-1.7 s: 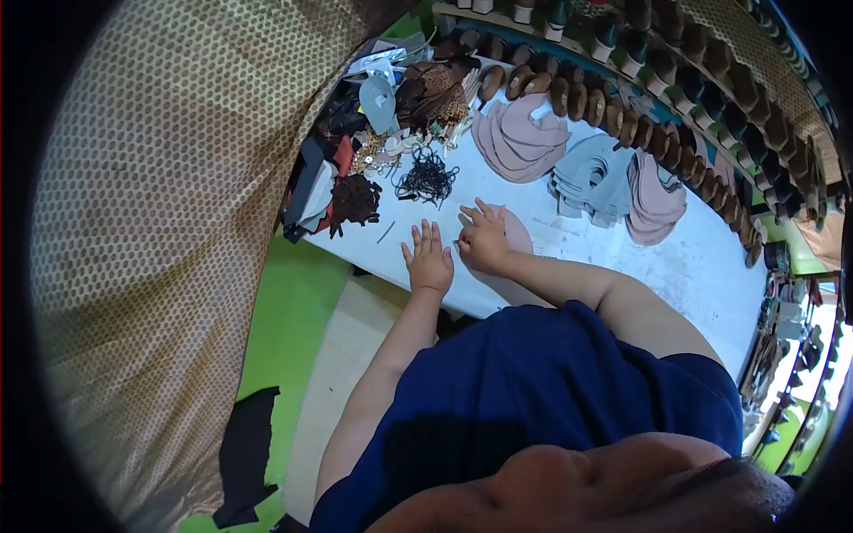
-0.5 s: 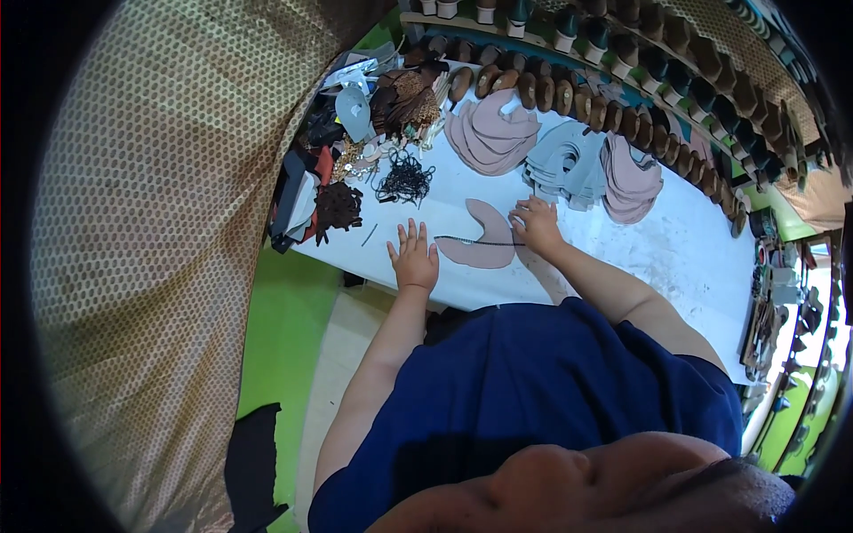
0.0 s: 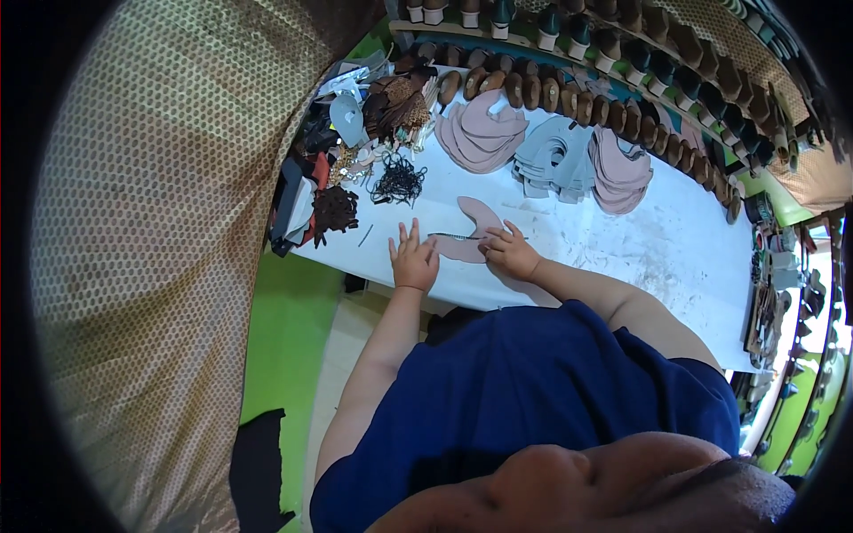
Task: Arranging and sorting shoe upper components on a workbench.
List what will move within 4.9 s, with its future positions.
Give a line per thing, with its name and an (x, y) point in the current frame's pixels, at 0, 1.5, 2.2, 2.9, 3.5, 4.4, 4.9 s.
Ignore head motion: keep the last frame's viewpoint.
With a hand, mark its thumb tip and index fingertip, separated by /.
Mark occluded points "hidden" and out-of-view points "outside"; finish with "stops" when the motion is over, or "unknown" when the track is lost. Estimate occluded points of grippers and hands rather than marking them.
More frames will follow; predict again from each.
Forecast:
thin black trim strip: (461, 237) (478, 249) (474, 264) (478, 265) (481, 255) (476, 242) (474, 236)
left hand: (432, 249)/(429, 235) (451, 275)/(435, 245) (450, 274)/(435, 245) (462, 278)/(446, 243) unknown
right hand: (492, 260)/(488, 255) (522, 247)/(518, 242) (516, 278)/(512, 273) (520, 281)/(520, 279) (525, 249)/(521, 241) (504, 212)/(499, 193) (485, 199)/(478, 186)

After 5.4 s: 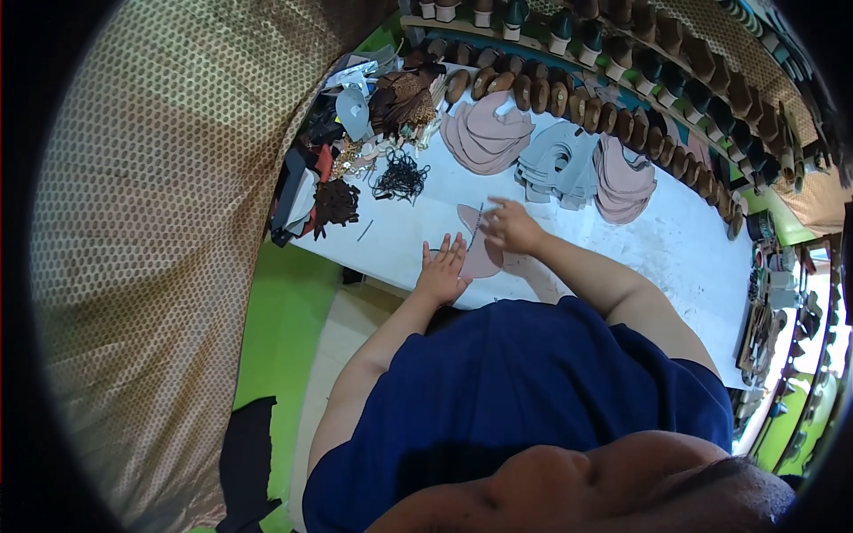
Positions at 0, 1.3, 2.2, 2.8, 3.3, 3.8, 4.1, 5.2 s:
pink curved shoe upper piece: (484, 255) (478, 274) (480, 276) (464, 270) stops
thin black trim strip: (472, 243) (469, 258) (470, 246) (469, 240) (469, 237) (469, 236) (470, 235) (451, 264)
left hand: (467, 277)/(467, 244) (461, 283)/(454, 247) (475, 286)/(469, 252) (480, 286)/(473, 249) (482, 287)/(474, 248) (481, 270)/(472, 234) (478, 268)/(471, 234) (414, 238)/(387, 217)
right hand: (493, 237)/(487, 230) (496, 235)/(493, 226) (478, 221)/(476, 212) (474, 220)/(471, 213) (470, 218)/(468, 214) (470, 221)/(469, 215) (475, 220)/(473, 215) (476, 259)/(467, 229)

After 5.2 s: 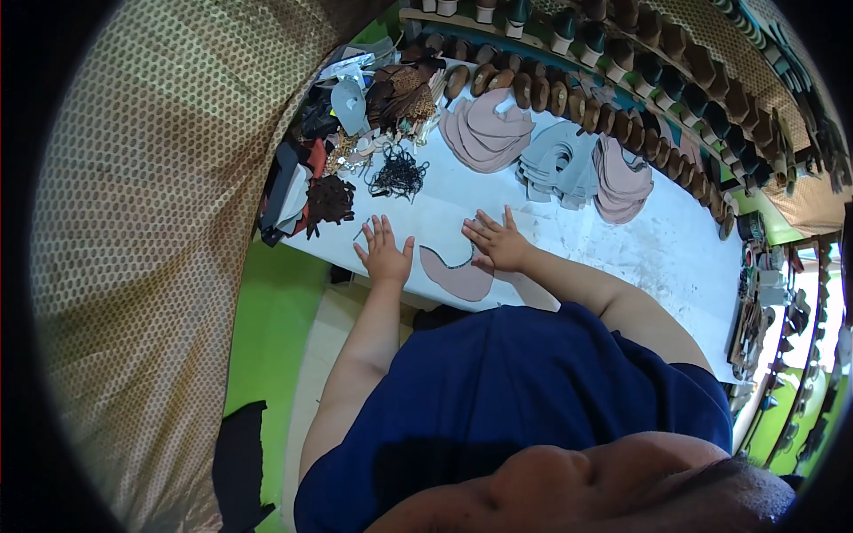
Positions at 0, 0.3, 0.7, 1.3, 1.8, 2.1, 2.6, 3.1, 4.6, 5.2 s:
pink curved shoe upper piece: (467, 281) (467, 281) (467, 281) (467, 281) (467, 281) (465, 275) (606, 162) (624, 182) stops
pink curved shoe upper piece: (488, 129) (488, 129) (488, 129) (488, 129) (488, 129) (488, 129) (488, 129) (488, 129) (482, 264) (487, 257)
left hand: (410, 239)/(382, 217) (409, 241)/(383, 220) (409, 242)/(384, 220) (408, 243)/(384, 222) (404, 244)/(384, 222) (404, 243)/(383, 221) (402, 245)/(381, 221) (403, 247)/(382, 223) (404, 245)/(384, 221) (385, 245)/(361, 211)
right hand: (474, 261)/(465, 229) (471, 267)/(462, 230) (469, 296)/(455, 258) (450, 302)/(434, 263) (450, 297)/(430, 268) (481, 300)/(467, 293) (614, 154)/(614, 143) (568, 166)/(568, 158) (512, 273)/(501, 266) (509, 266)/(501, 257)

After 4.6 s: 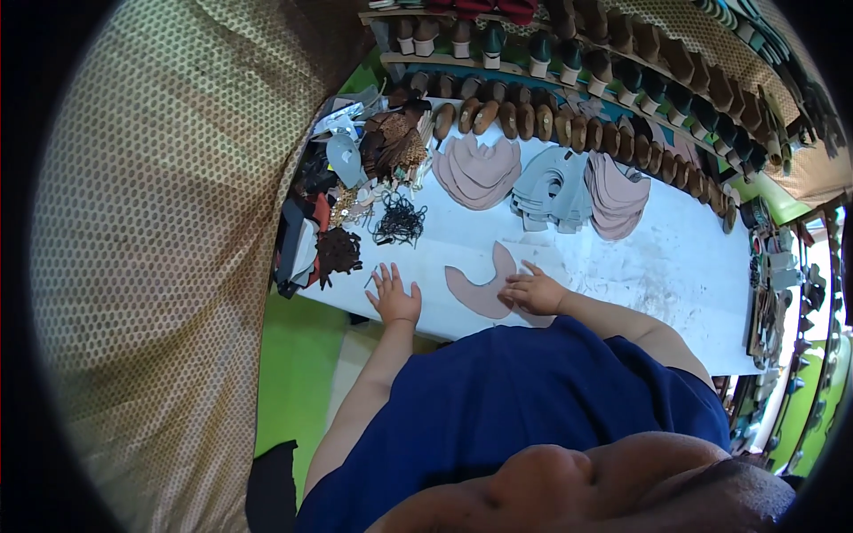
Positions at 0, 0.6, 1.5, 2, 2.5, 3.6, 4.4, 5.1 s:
thin black trim strip: hidden hidden hidden hidden (395, 198) (420, 170) (489, 273) (507, 266)
left hand: (413, 286)/(392, 264) (395, 287)/(368, 257) unknown
right hand: (518, 302)/(507, 296) (515, 295)/(507, 288) (431, 244)/(433, 243) (427, 239)/(424, 236) (396, 184)/(397, 176) (435, 151)/(439, 150) (475, 273)/(477, 269) (461, 272)/(464, 271)

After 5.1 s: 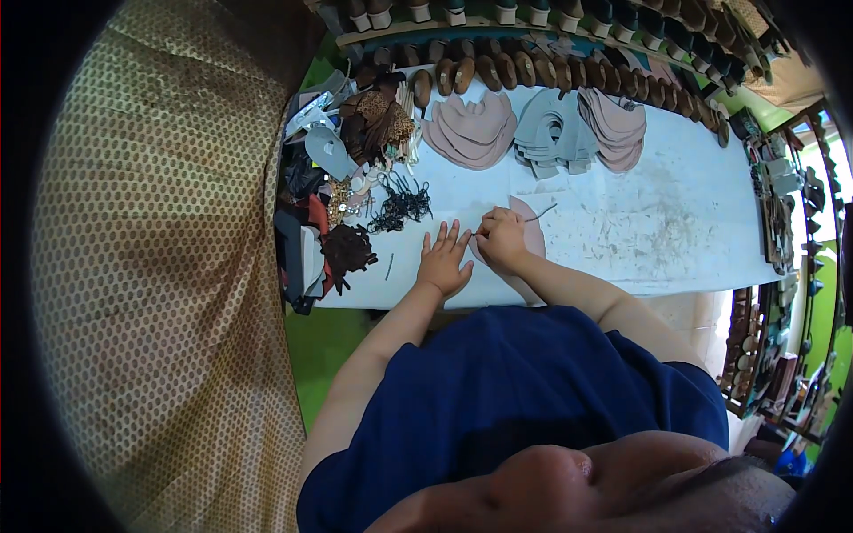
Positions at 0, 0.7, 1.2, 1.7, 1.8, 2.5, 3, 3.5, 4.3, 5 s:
pink curved shoe upper piece: (525, 251) (525, 251) (525, 251) (525, 251) (525, 251) (525, 251) (525, 251) (525, 251) (514, 253) (502, 273)
thin black trim strip: (525, 220) (515, 225) (514, 228) (516, 239) (518, 243) (508, 253) (512, 256) (512, 242) (511, 242) (506, 261)
right hand: (480, 237)/(483, 235) (554, 211)/(550, 204) (560, 220)/(558, 217) (560, 245)/(559, 244) (561, 252)/(560, 252) (548, 279)/(547, 278) (549, 278)/(546, 274) (552, 230)/(545, 217) (539, 274)/(536, 270) (539, 256)/(537, 251)

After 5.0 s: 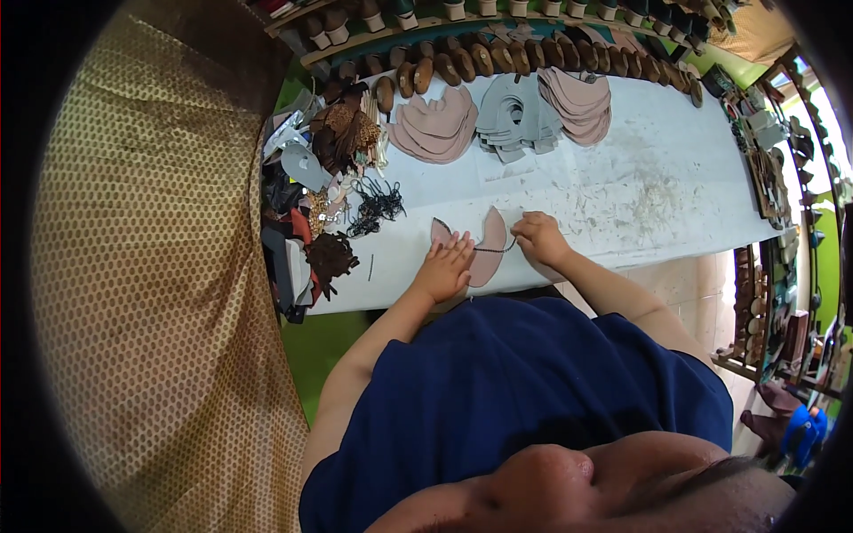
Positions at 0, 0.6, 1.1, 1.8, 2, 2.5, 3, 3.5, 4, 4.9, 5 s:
thin black trim strip: (485, 249) (486, 241) (487, 239) (486, 230) (486, 228) (487, 223) (486, 225) (469, 245) stops
left hand: (467, 274)/(471, 241) (472, 278)/(472, 245) (479, 278)/(475, 241) (483, 276)/(482, 240) (484, 272)/(483, 237) (485, 268)/(487, 237) (483, 263)/(485, 228) (443, 253)/(431, 219) (428, 262)/(413, 232) unknown
right hand: (519, 241)/(516, 236) (519, 227)/(520, 223) (517, 223)/(516, 221) (498, 209)/(494, 201) (493, 210)/(491, 203) (493, 205)/(492, 202) (495, 211)/(495, 208) (505, 201)/(504, 197) (490, 254)/(482, 220) (463, 266)/(456, 234) (461, 264)/(454, 234)

